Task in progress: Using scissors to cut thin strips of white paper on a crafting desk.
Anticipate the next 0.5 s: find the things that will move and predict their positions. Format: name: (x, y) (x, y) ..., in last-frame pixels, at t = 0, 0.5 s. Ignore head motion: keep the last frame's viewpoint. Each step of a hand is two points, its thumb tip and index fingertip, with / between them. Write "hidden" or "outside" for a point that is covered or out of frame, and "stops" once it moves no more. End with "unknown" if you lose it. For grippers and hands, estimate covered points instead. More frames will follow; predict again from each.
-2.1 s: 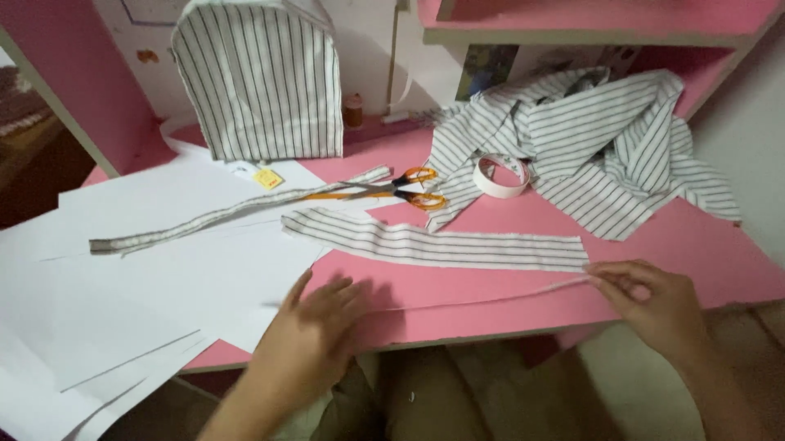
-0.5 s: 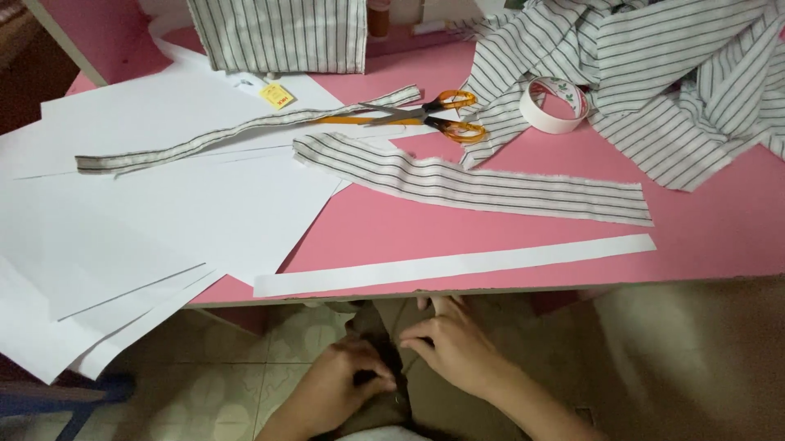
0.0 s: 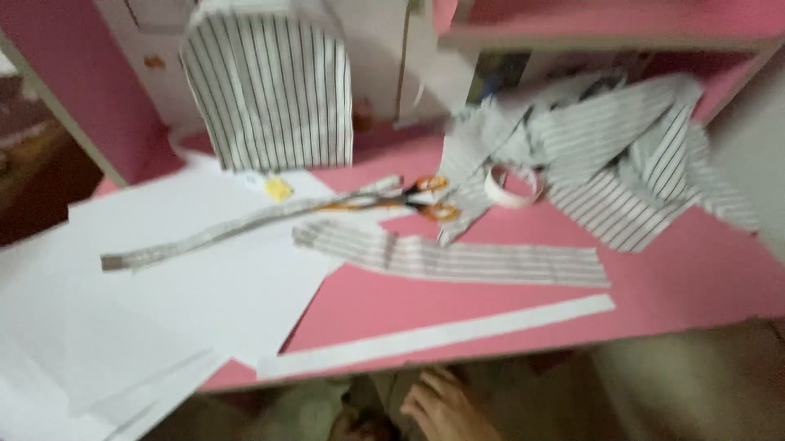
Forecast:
right hand: (404, 408)/(417, 408) (547, 167)/(562, 177)

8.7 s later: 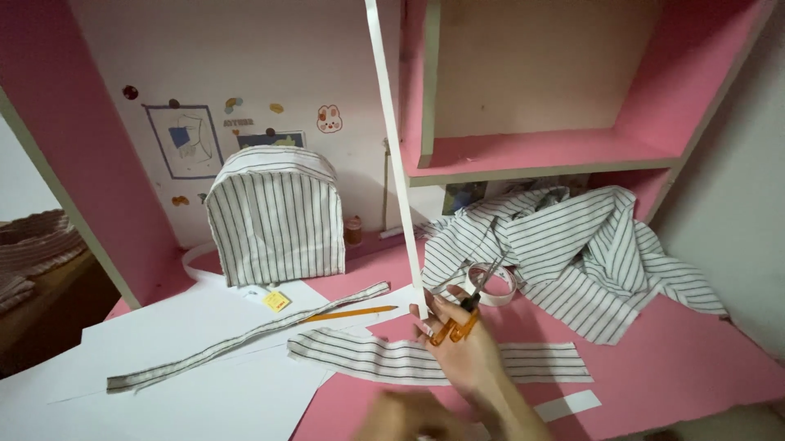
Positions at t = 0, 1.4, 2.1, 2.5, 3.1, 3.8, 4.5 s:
orange-handled scissors: (467, 305) (488, 324) (484, 365) (480, 392) (465, 412) (452, 411) (450, 407)
long white paper tape strip: (392, 141) (403, 157) (403, 168) (405, 173) (411, 182) (404, 181) (398, 174)
left hand: (465, 432)/(437, 438) (426, 324)/(434, 329) (430, 332)/(432, 341) (437, 339)/(439, 347) (447, 350)/(446, 354) (435, 355)/(436, 355) (428, 349)/(431, 362)
right hand: (434, 302)/(441, 294) (454, 322)/(463, 308) (452, 368)/(468, 365) (456, 405)/(452, 404) (436, 415)/(434, 404) (422, 419)/(428, 408) (415, 418)/(427, 421)

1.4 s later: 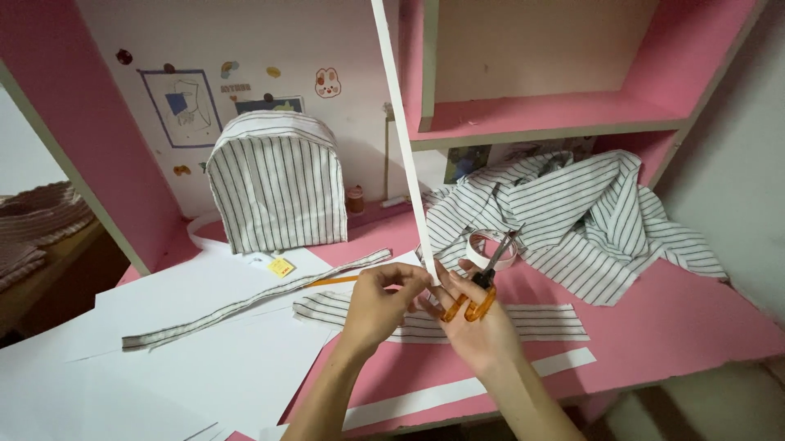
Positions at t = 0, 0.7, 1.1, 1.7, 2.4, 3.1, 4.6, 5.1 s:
orange-handled scissors: (483, 281) (479, 318) (474, 342) (459, 359) (447, 358) (445, 356) (453, 348) (458, 358)
long white paper tape strip: (400, 116) (400, 126) (402, 131) (407, 139) (400, 137) (394, 130) (402, 133) (402, 131)
left hand: (423, 280)/(431, 285) (426, 286)/(428, 295) (433, 292)/(435, 300) (442, 301)/(441, 305) (430, 305)/(432, 306) (424, 300)/(426, 312) (427, 267)/(430, 276) (426, 268)/(430, 279)
right hand: (450, 279)/(460, 266) (448, 320)/(463, 318) (451, 353)/(447, 353) (431, 360)/(430, 353) (418, 365)/(425, 356) (413, 366)/(424, 369) (425, 354)/(429, 349) (437, 359)/(429, 367)

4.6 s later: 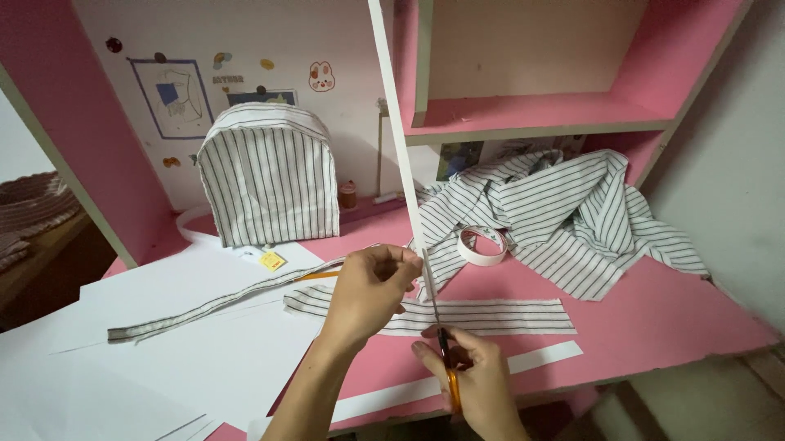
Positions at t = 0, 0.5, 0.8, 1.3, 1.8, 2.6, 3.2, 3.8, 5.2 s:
orange-handled scissors: (443, 341) (448, 349) (440, 334) (434, 312) (431, 311) (426, 313) (429, 310) (423, 288) (423, 277)
left hand: (418, 259)/(421, 268) (417, 260)/(421, 271) (416, 262)/(420, 271) (414, 264)/(418, 272) (412, 265)/(418, 269) (412, 263)/(414, 274) (409, 264)/(409, 273) (405, 270)/(407, 277) (406, 272)/(417, 269)
right hand: (415, 346)/(419, 342) (427, 351)/(419, 359) (417, 339)/(412, 343) (407, 315)/(414, 322) (401, 313)/(417, 328) (398, 316)/(414, 329) (404, 312)/(417, 333) (390, 290)/(402, 309) (393, 278)/(398, 286)

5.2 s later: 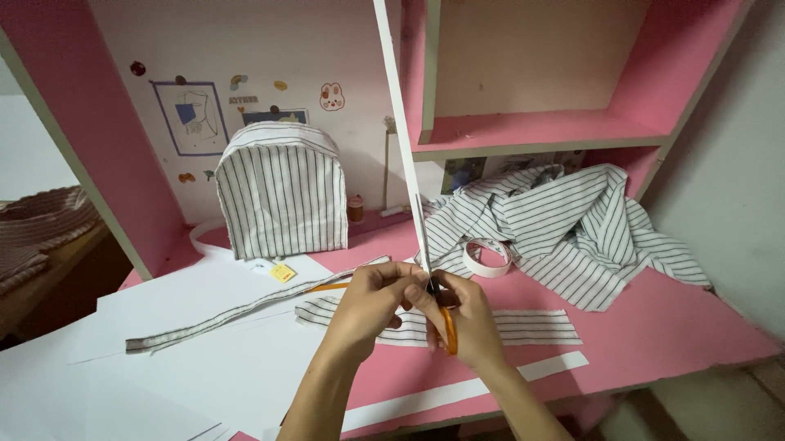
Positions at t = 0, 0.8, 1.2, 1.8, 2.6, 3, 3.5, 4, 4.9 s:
orange-handled scissors: (434, 288) (438, 284) (434, 287) (431, 263) (420, 253) (419, 253) (424, 252) (418, 235) (406, 207)
long white paper tape strip: (404, 142) (404, 141) (399, 138) (398, 135) (393, 131) stops
left hand: (417, 283)/(428, 281) (423, 277)/(425, 283) (419, 278)/(419, 284) (414, 280)/(417, 290) (409, 286)/(414, 291) stops
right hand: (405, 288)/(409, 296) (418, 286)/(420, 304) (412, 294)/(416, 302) (403, 261)/(405, 278) (389, 247)/(405, 270) (387, 251)/(405, 272) (396, 240)/(413, 275) (391, 231)/(412, 256) (374, 194)/(386, 220)

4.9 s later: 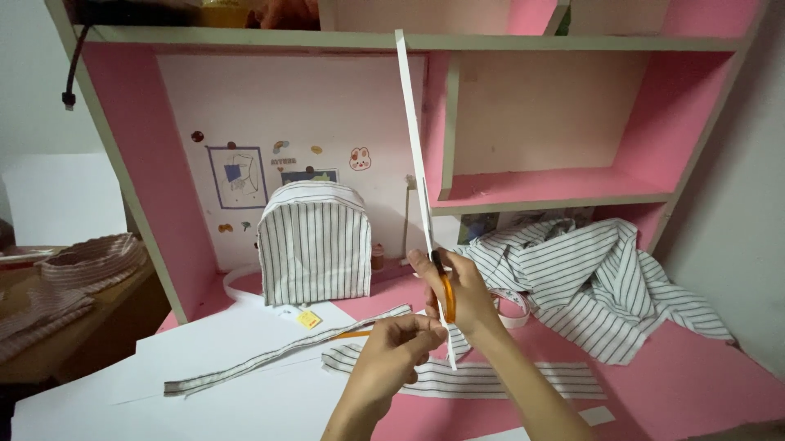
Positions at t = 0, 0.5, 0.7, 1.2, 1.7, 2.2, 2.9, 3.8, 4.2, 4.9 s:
orange-handled scissors: (438, 263) (439, 265) (440, 265) (440, 264) (436, 276) (453, 320) (466, 374) (475, 381) stops
long white paper tape strip: (422, 196) (424, 197) (425, 198) (424, 200) (417, 222) (417, 225) (406, 237) (420, 242) stops
left hand: (444, 331)/(440, 341) (444, 330)/(440, 341) (442, 330)/(440, 341) (437, 329)/(437, 343) (438, 342)/(438, 358) (391, 318)/(404, 323) (408, 238)/(410, 250) (421, 243)/(415, 228) (429, 262)/(408, 221) (439, 291)/(401, 210)
right hand: (410, 251)/(419, 275) (408, 257)/(413, 273) (410, 259)/(413, 270) (418, 256)/(419, 274) (413, 270)/(409, 290) (416, 311)/(419, 314) (429, 384)/(446, 381) (446, 387)/(439, 381) (449, 359)/(437, 381) (445, 384)/(437, 377)

